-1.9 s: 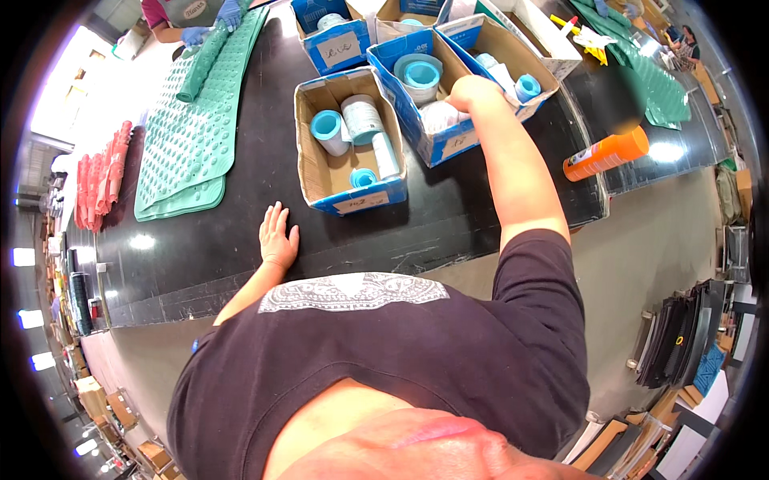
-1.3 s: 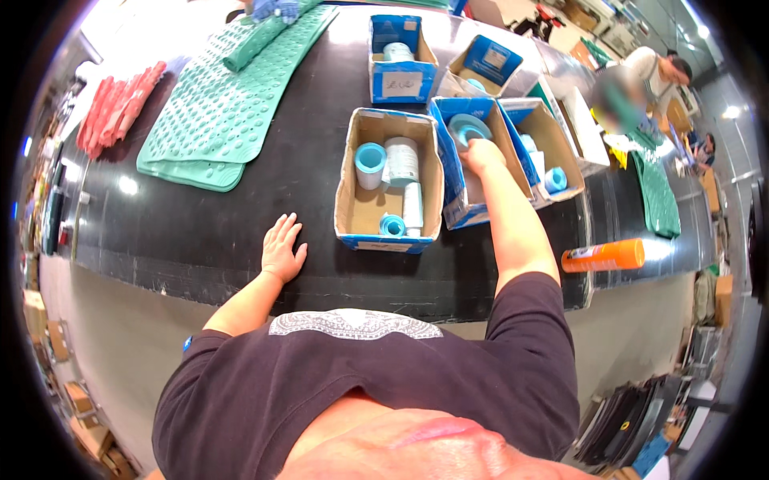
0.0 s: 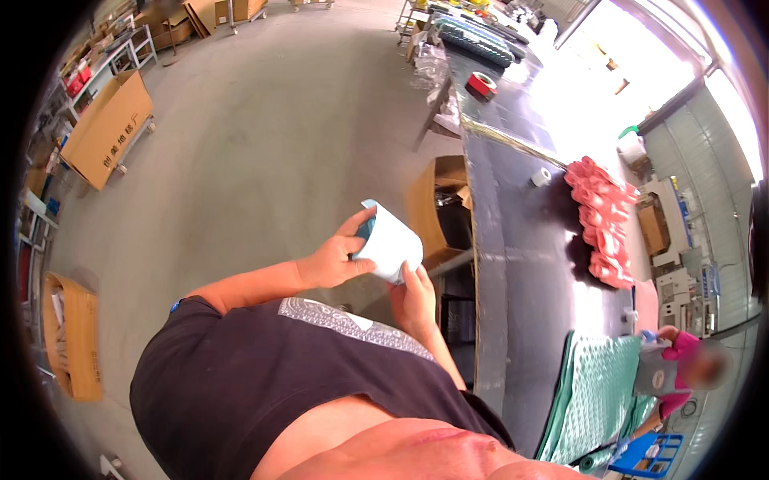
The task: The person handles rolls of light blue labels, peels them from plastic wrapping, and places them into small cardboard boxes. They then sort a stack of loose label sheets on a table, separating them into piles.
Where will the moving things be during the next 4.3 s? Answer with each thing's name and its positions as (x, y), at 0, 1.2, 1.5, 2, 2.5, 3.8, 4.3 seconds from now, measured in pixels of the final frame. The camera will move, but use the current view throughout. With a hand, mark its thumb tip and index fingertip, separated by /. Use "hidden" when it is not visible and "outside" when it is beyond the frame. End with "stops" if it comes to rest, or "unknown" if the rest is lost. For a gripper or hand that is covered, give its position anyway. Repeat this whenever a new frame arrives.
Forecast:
light blue label roll: (388, 242) (442, 28) (465, 33) (471, 37) (465, 29) stops
white adhesive label: hidden hidden hidden (488, 20) (463, 32) stops
left hand: (375, 265)/(377, 252) (432, 30)/(443, 19) (455, 32)/(462, 32) (481, 13)/(483, 16) (457, 28)/(460, 30) (465, 22)/(468, 28) (458, 23)/(465, 22)
right hand: (408, 264)/(400, 251) (434, 37)/(439, 36) (458, 38)/(463, 36) (471, 37)/(473, 42) (465, 27)/(468, 34) (466, 27)/(471, 32) (458, 29)/(464, 31)

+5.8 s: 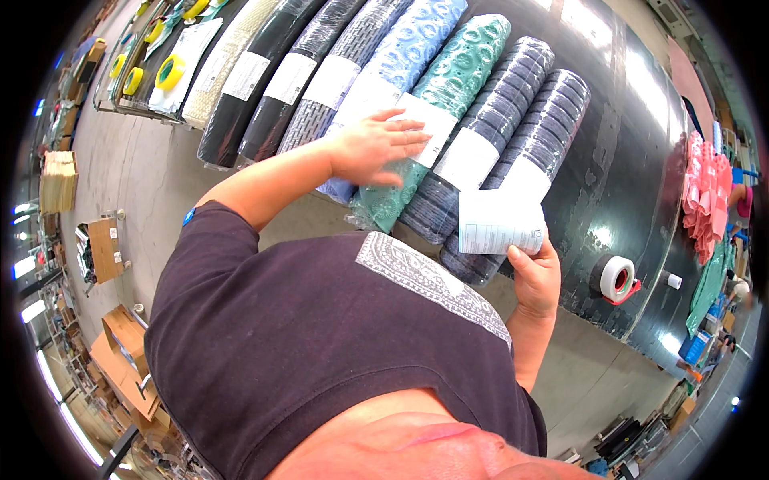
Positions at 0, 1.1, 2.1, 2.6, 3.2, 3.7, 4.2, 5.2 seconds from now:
light blue label roll: (500, 222) (597, 377) (628, 406) (649, 397) (674, 385) (711, 336) hidden hidden
white adhesive label: (427, 127) (588, 294) hidden hidden hidden hidden hidden hidden
light blue backing paper strip: hidden hidden (635, 393) (653, 388) (677, 377) (679, 359) (689, 355) hidden
left hand: (400, 169)/(420, 146) (612, 306)/(625, 300) (637, 403)/(636, 402) (654, 394)/(652, 393) (680, 377)/(677, 376) (683, 358)/(681, 356) (689, 355)/(689, 353) (589, 419)/(583, 415)
right hand: (509, 250)/(521, 210) (590, 391)/(600, 378) (627, 409)/(627, 405) (648, 400)/(647, 396) (674, 389)/(673, 385) (710, 339)/(710, 338) (684, 370)/(694, 361) (627, 353)/(628, 351)

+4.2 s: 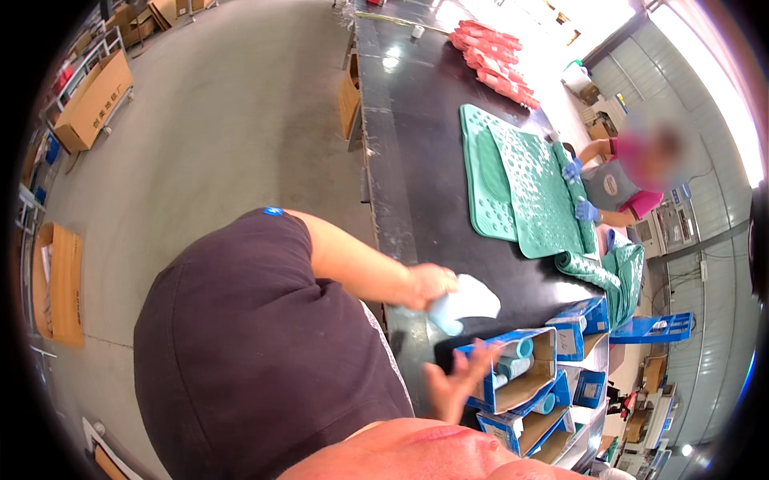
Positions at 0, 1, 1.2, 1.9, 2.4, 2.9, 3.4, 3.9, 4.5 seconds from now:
left hand: (463, 287)/(463, 290) (218, 105)/(224, 103) (168, 137)/(165, 139) (201, 34)/(199, 36) (231, 8)/(232, 9) outside outside outside outside
right hand: (431, 361)/(488, 345) (317, 227)/(321, 232) (297, 174)/(301, 177) (268, 29)/(272, 35) outside outside outside outside outside

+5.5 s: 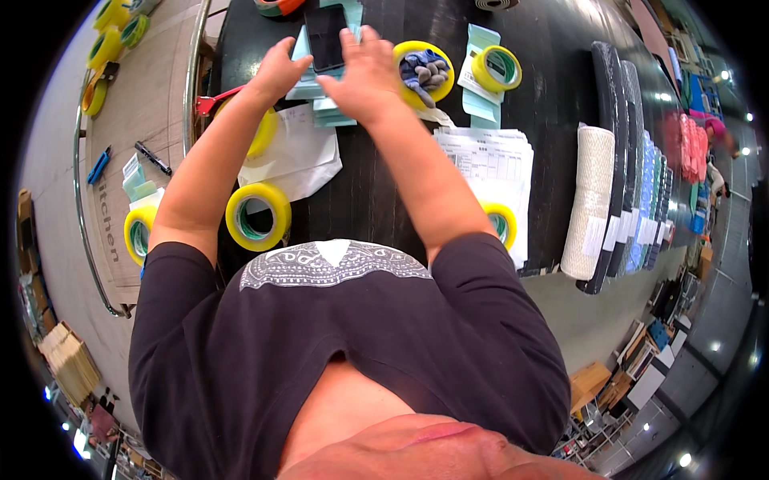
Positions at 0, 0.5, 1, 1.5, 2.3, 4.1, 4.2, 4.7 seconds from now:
black smartphone: (326, 36) (326, 36) (326, 36) (330, 38) (320, 22) (255, 57) (255, 57) hidden
stack of shipping labels with black header: hidden hidden hidden hidden hidden (325, 43) (325, 43) (269, 33)
left hand: (310, 57)/(292, 38) (426, 208)/(413, 186) (357, 136)/(358, 119) (326, 78)/(322, 51) (338, 44)/(297, 21) (333, 74)/(289, 14) (339, 68)/(293, 23) (270, 44)/(278, 43)
right hand: (325, 80)/(352, 33) (511, 201)/(528, 199) (509, 184)/(518, 172) (360, 22)/(361, 15) (355, 31)/(358, 23) (333, 8)/(340, 17) outside/(331, 5) (355, 12)/(355, 9)

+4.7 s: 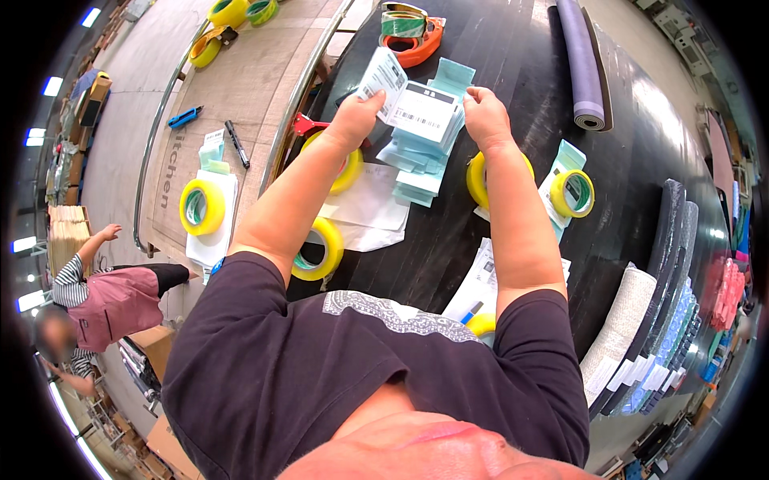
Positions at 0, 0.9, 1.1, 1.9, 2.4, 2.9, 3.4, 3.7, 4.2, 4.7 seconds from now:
stack of shipping labels with black header: (384, 82) (374, 78) (375, 79) (382, 104) (374, 104) (379, 101) (386, 103) (387, 99) stops
left hand: (383, 93)/(390, 95) (360, 84)/(359, 74) (374, 90)/(378, 88) (378, 89)/(369, 77) (373, 88)/(379, 83) (379, 80)/(381, 81) stops
right hand: (467, 95)/(468, 90) (443, 107)/(449, 81) (422, 95)/(431, 73) (412, 105)/(401, 76) (412, 93)/(415, 93) (417, 87)/(418, 89) (421, 85)/(423, 87) (423, 83)/(424, 88) (423, 77)/(419, 86) (431, 77)/(428, 85)

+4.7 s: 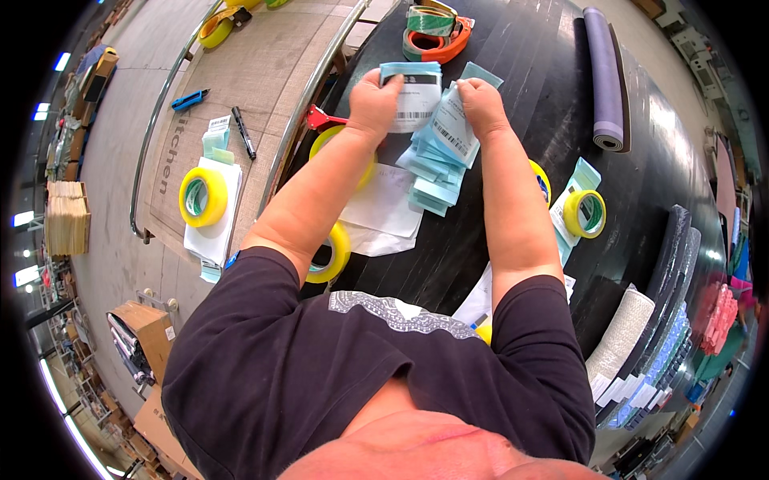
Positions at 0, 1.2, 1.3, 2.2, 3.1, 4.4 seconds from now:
black smartphone: hidden (386, 111) (392, 105) (421, 78) (403, 94) (387, 95)
stack of shipping labels with black header: (411, 97) (406, 210) (413, 248) (391, 307) stops
bundle of light blue label sheets: (454, 126) (453, 140) (453, 140) (453, 140) (463, 122) (492, 97)
left hand: (402, 78)/(405, 75) (400, 166)/(407, 154) (408, 139)/(405, 116) (400, 103)/(410, 52) (385, 114)/(394, 70) (425, 175)/(434, 157)
right hand: (454, 80)/(449, 88) (424, 222)/(423, 182) (433, 251)/(432, 221) (405, 303)/(432, 282) (464, 146)/(454, 109) (507, 113)/(500, 90)

